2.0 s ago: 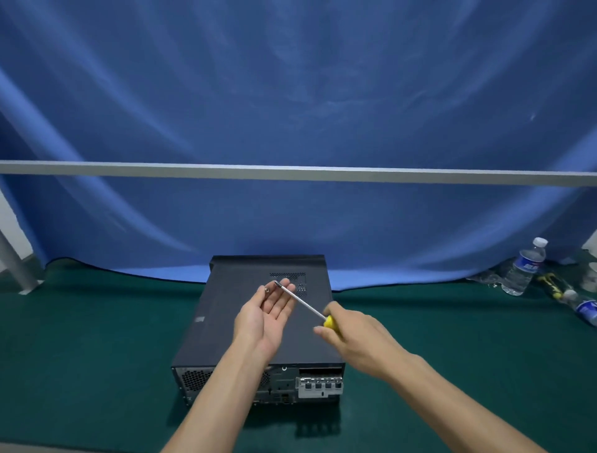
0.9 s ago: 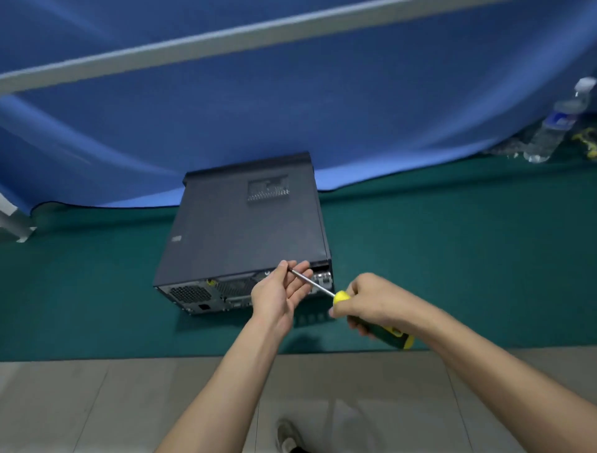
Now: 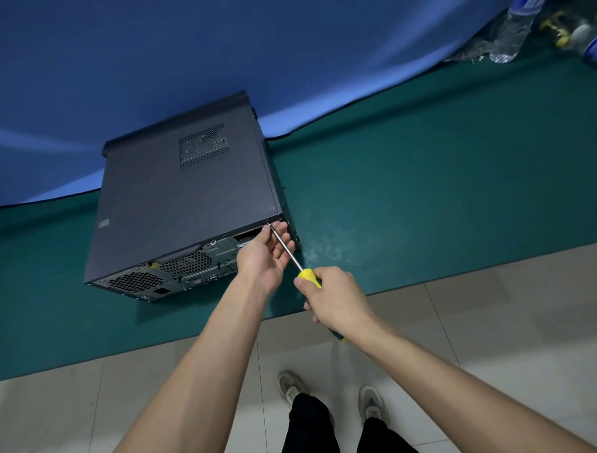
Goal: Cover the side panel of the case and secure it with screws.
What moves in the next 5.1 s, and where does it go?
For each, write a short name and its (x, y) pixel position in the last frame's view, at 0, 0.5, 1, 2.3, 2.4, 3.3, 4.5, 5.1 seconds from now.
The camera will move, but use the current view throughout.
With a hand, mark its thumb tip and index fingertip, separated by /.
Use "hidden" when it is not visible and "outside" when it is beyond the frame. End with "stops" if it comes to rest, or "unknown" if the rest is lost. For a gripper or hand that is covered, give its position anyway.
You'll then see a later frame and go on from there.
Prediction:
green and yellow screwdriver: (308, 277) (300, 278) (291, 278) (274, 286) stops
left hand: (271, 228)/(284, 225) (268, 226)/(280, 225) (268, 223)/(279, 225) (273, 233)/(275, 245) (270, 239)/(275, 246) (274, 241)/(277, 246) (273, 246)/(281, 257) (273, 244)/(281, 253)
right hand: (296, 274)/(304, 291) (289, 274)/(296, 291) (279, 271)/(284, 293) (260, 276)/(256, 294) (267, 271)/(250, 294) (263, 275)/(253, 299) (252, 280)/(256, 299) (271, 275)/(260, 292)

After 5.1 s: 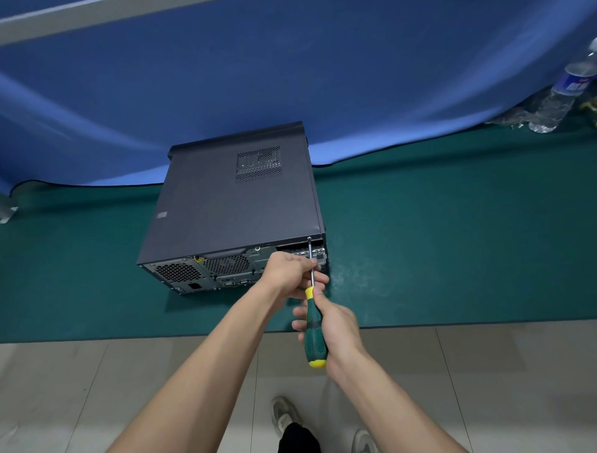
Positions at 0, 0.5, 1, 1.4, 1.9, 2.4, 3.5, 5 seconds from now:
green and yellow screwdriver: (312, 298) (317, 294) (313, 293) (314, 298) (319, 296) (322, 293) (337, 200) (352, 167)
left hand: (314, 259)/(321, 268) (321, 258)/(322, 264) (320, 257)/(318, 268) (320, 264)/(313, 279) (321, 260)/(322, 271) (318, 261)/(322, 271) (293, 183)/(284, 196) (318, 168)/(332, 185)
right hand: (310, 286)/(296, 300) (315, 277)/(298, 300) (309, 278)/(293, 293) (299, 297)/(300, 309) (309, 290)/(308, 312) (311, 286)/(307, 311) (324, 203)/(324, 208) (323, 177)/(324, 179)

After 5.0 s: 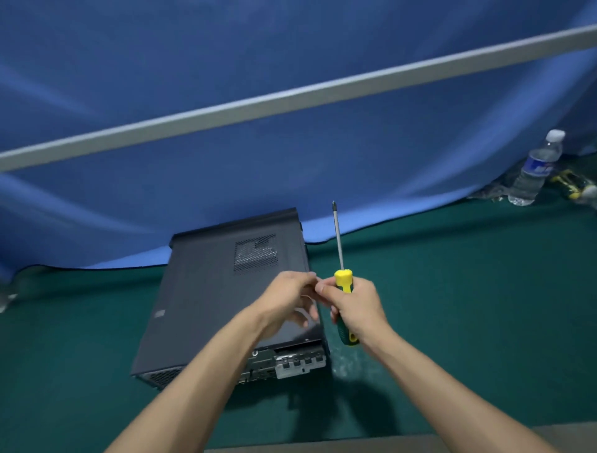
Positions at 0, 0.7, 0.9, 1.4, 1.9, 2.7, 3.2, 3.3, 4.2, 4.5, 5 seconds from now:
green and yellow screwdriver: (344, 278) (206, 307) (177, 354) (180, 386) (195, 399) (208, 430) (203, 437) (203, 437) (186, 438) stops
small metal screw: (316, 283) (172, 320) (122, 333) (127, 351) (156, 364) (180, 386) (185, 375) (186, 373) (186, 367) stops
left hand: (312, 278)/(326, 297) (163, 284)/(173, 300) (122, 324)/(138, 322) (125, 343)/(139, 342) (157, 356)/(168, 355) (179, 379)/(193, 377) (185, 375)/(196, 372) (187, 373)/(196, 371) stops
right hand: (318, 287)/(318, 292) (193, 314)/(197, 328) (159, 364)/(175, 345) (168, 394)/(188, 396) (182, 407)/(200, 414) (202, 432)/outside (195, 435)/outside (195, 436)/outside (178, 433)/outside (177, 432)/outside (174, 435)/outside

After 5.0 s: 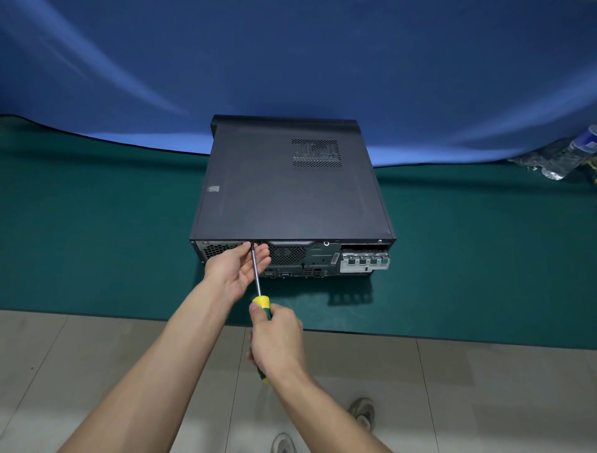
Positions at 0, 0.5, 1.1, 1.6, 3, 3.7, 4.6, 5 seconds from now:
green and yellow screwdriver: (261, 304) (248, 302) (253, 307) (247, 301) (248, 304) (250, 303) (245, 304) (251, 304)
left hand: (252, 245)/(260, 248) (250, 247)/(264, 250) (257, 254)/(264, 261) (261, 252)/(259, 263) (265, 261)/(256, 268) (262, 253)/(263, 274) (260, 253)/(262, 271) (256, 254)/(263, 269)
right hand: (252, 298)/(249, 319) (248, 293)/(225, 311) (247, 303)/(237, 323) (240, 298)/(232, 316) (231, 294)/(231, 311) (247, 293)/(224, 307) (239, 300)/(225, 322) (243, 298)/(232, 324)

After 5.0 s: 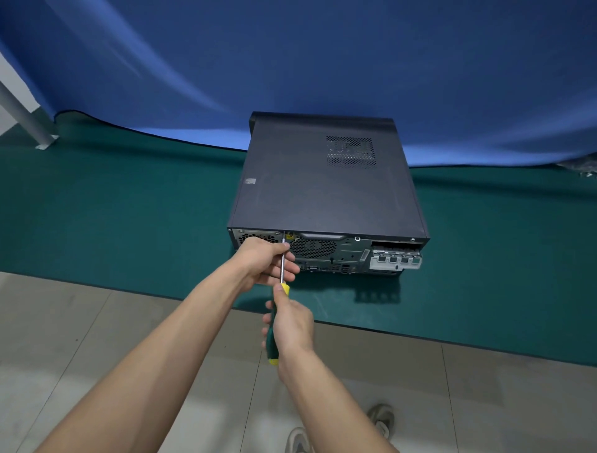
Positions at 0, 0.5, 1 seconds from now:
green and yellow screwdriver: (282, 291) (308, 266) (447, 171)
left hand: (288, 244)/(294, 259) (298, 223)/(305, 235) (373, 179)/(375, 191)
right hand: (274, 285)/(263, 309) (307, 249)/(298, 280) (448, 171)/(435, 186)

